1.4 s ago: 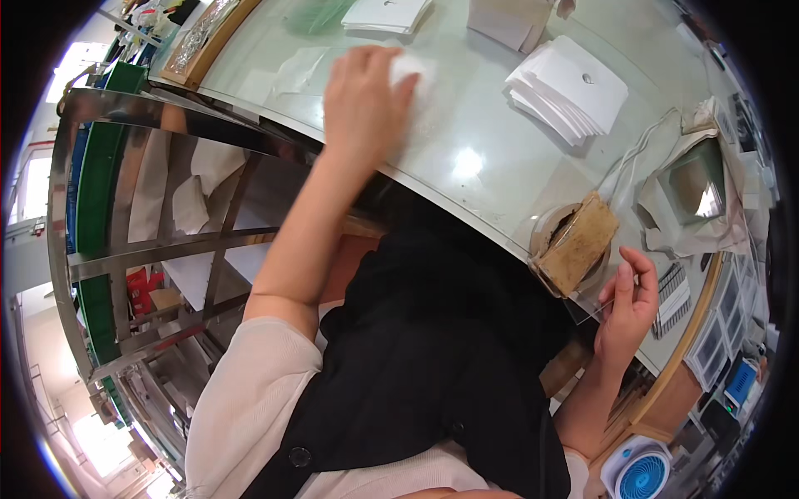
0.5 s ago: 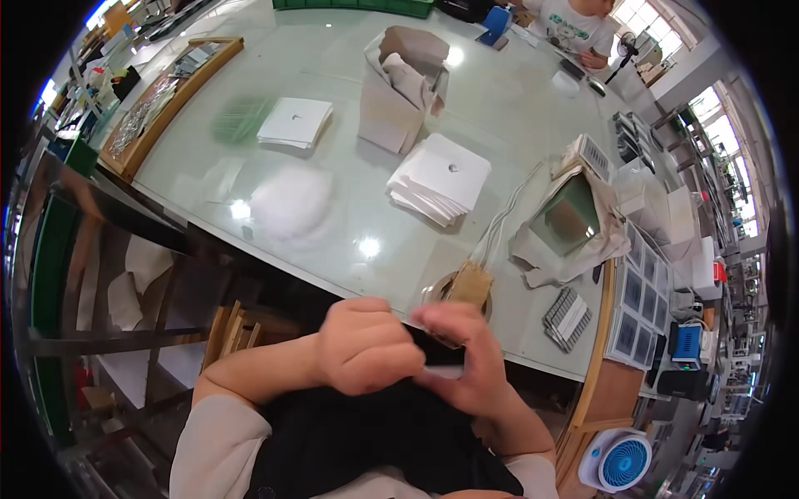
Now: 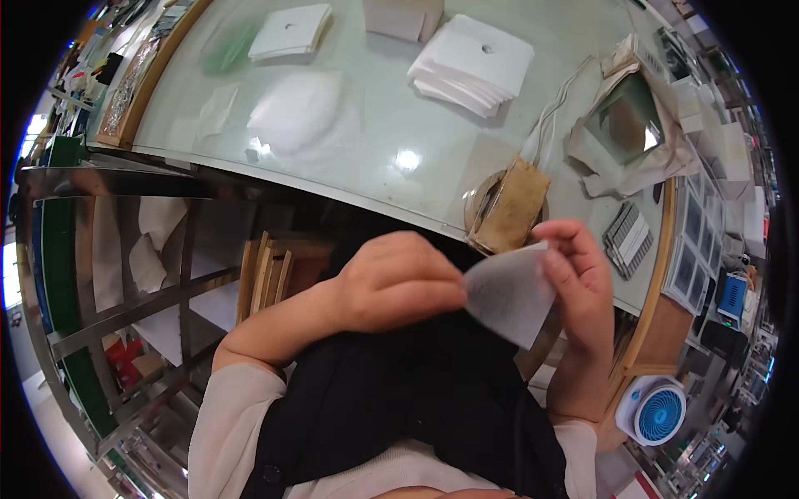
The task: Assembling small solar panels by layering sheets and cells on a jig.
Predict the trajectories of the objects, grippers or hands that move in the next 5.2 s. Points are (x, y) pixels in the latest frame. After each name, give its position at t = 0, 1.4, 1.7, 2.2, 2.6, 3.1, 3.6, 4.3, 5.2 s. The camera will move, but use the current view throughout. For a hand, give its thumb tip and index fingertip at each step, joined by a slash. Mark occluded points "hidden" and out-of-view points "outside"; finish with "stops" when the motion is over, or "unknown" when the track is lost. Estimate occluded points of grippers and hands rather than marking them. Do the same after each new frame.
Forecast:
translucent film sheet: (512, 293) (513, 227) (490, 219) (488, 212) (488, 212) hidden hidden hidden hidden
striped solar cell panel: (628, 237) (628, 237) (628, 237) (630, 240) (525, 219) (511, 218) stops
left hand: (452, 297)/(461, 293) (460, 255)/(464, 226) (454, 234)/(449, 206) (445, 227)/(444, 202) (448, 221)/(445, 204) (460, 236)/(465, 222) (462, 237)/(463, 224) (431, 220)/(427, 209) (475, 238)/(461, 227)
right hand: (545, 254)/(540, 233) (582, 218)/(589, 198) (626, 254)/(654, 227) (621, 262)/(656, 225) (510, 255)/(557, 177) (556, 207)/(560, 188) (560, 206)/(558, 189) (606, 173)/(603, 154) (545, 74)/(547, 60)

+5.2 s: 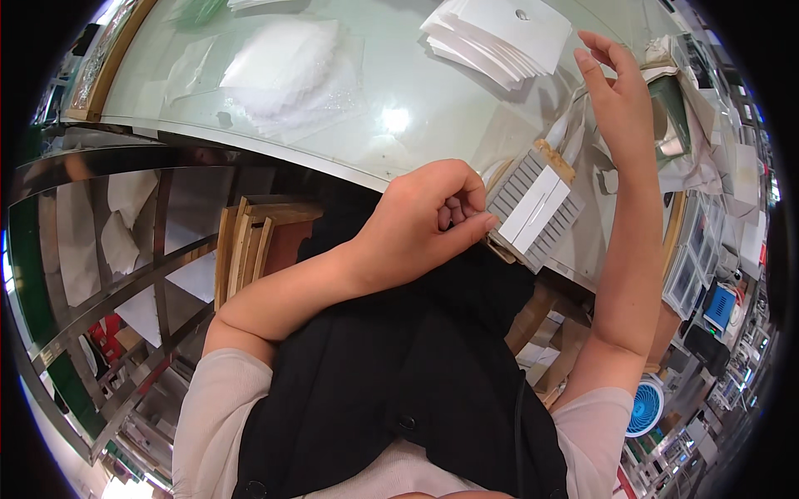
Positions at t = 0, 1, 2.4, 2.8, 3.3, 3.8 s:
white backsheet with hole: (514, 20) hidden (515, 17) (581, 174) (522, 291) (532, 203)
left hand: (487, 223)/(473, 209) (477, 221)/(475, 209) (432, 198)/(431, 196) (433, 195)/(421, 137) (448, 285)/(448, 269) (477, 213)/(457, 176)
right hand: (581, 51)/(583, 36) (583, 202)/(582, 183) (570, 23)/(575, 11) (633, 219)/(656, 206) (593, 308)/(601, 303) (591, 199)/(592, 176)

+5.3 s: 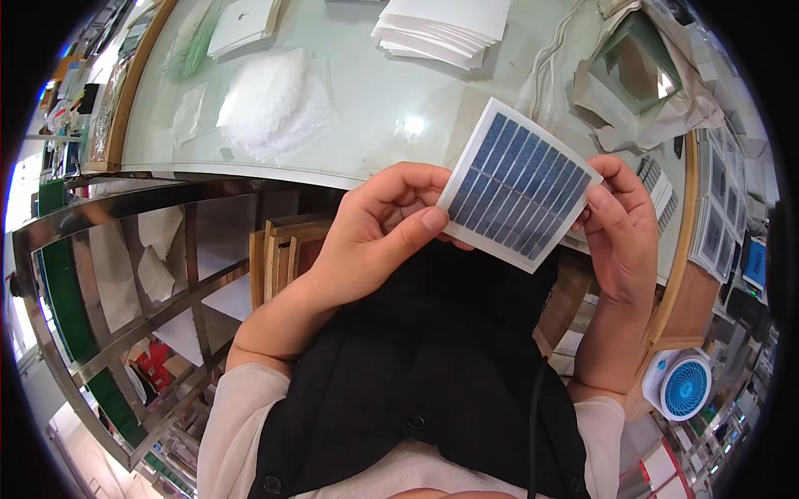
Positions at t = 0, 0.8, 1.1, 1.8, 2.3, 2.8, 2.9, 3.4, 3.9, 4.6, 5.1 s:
striped solar cell panel: (517, 185) (514, 195) (512, 192) (511, 198) (518, 197) (518, 193) (517, 193) (518, 196) (510, 203) (516, 200) (513, 239)
left hand: (442, 217)/(459, 183) (451, 233)/(465, 187) (446, 233)/(460, 182) (443, 250)/(465, 175) (455, 249)/(478, 175) (455, 249)/(479, 176) (455, 247)/(479, 176) (453, 247)/(474, 174) (461, 240)/(461, 157) (461, 250)/(455, 175) (434, 234)/(445, 182)
right hand: (599, 186)/(580, 167) (591, 182)/(573, 166) (588, 181)/(573, 164) (586, 186)/(574, 178) (597, 183)/(576, 175) (593, 175)/(578, 181) (595, 176)/(579, 181) (595, 185)/(581, 173) (567, 185)/(571, 157) (585, 213)/(589, 171) (560, 252)/(557, 205)

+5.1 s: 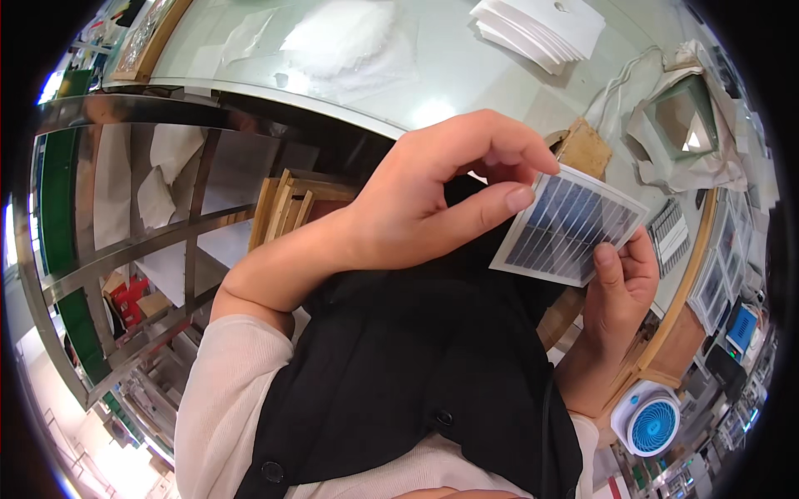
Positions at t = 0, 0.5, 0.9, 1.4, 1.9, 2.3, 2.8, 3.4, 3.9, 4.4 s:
striped solar cell panel: (571, 228) (570, 226) (572, 229) (614, 332) (619, 284) (569, 232) (571, 229) (568, 247) (564, 254) (563, 255)
left hand: (512, 201)/(539, 156) (508, 202)/(533, 165) (510, 206)/(536, 175) (531, 331)/(557, 312) (533, 290)/(569, 265) (517, 205)/(544, 163) (521, 195)/(540, 161) (518, 198)/(535, 187) (518, 201)/(522, 198) (523, 202)/(524, 199)
right hand: (603, 251)/(603, 212) (599, 255)/(605, 213) (599, 264)/(610, 226) (622, 341)/(638, 313) (622, 320)/(640, 280) (606, 268)/(613, 215) (603, 264)/(609, 215) (602, 285)/(610, 227) (600, 281)/(599, 230) (603, 275)/(598, 224)

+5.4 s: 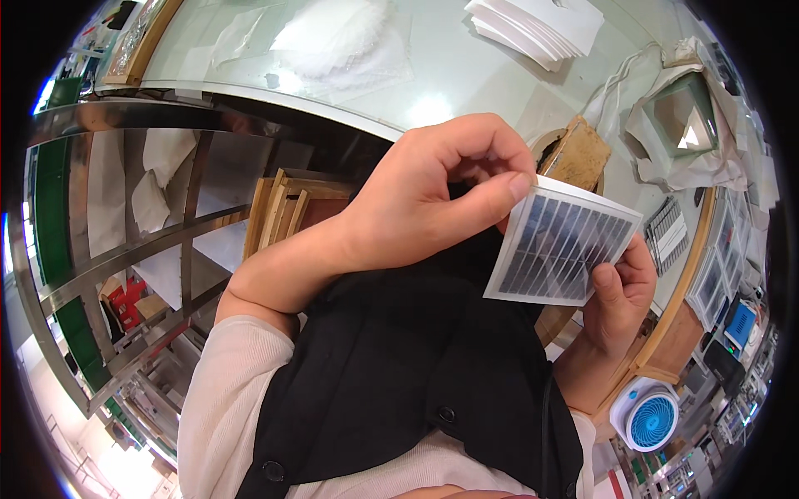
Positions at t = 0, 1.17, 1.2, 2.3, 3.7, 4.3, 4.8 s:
striped solar cell panel: (564, 246) (552, 203) (550, 200) (528, 229) (519, 233) (522, 234) (526, 232)
dark metal blade: hidden hidden hidden (636, 215) (603, 197) stops
left hand: (518, 185)/(522, 183) (507, 208)/(520, 173) (505, 206)/(518, 171) (477, 233)/(518, 152) (474, 236)/(513, 163) stops
right hand: (602, 275)/(601, 218) (702, 184)/(712, 185) (702, 184)/(713, 185) (666, 258)/(666, 214) (630, 231)/(621, 184) (625, 230)/(612, 190) (623, 229)/(615, 188)

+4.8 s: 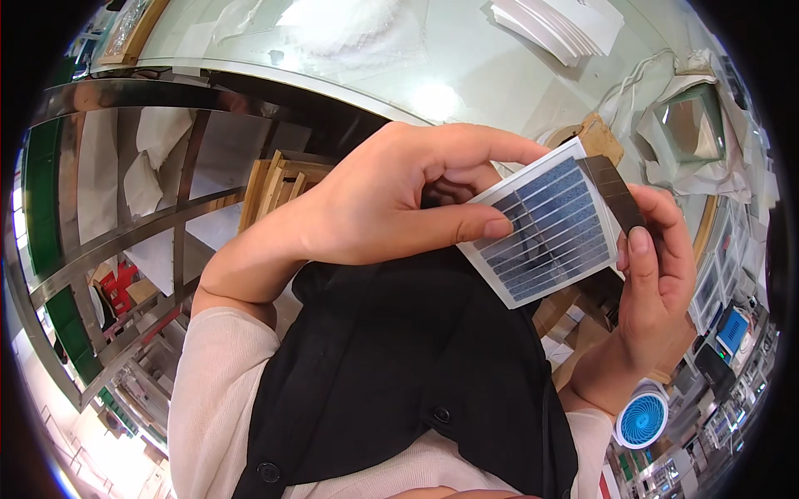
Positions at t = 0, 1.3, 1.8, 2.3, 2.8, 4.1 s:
striped solar cell panel: (544, 227) (549, 194) (633, 247) (703, 333) hidden hidden
dark metal blade: (612, 195) (700, 211) (698, 198) stops
left hand: (493, 228)/(537, 160) (504, 185)/(510, 115) (597, 278)/(617, 162) (516, 171)/(515, 90) (482, 136)/(487, 79) (447, 150)/(457, 130)
right hand: (636, 230)/(629, 189) (707, 233)/(714, 226) (668, 297)/(673, 267) (709, 346)/(709, 343) (707, 305)/(705, 304) (712, 143)/(713, 145)

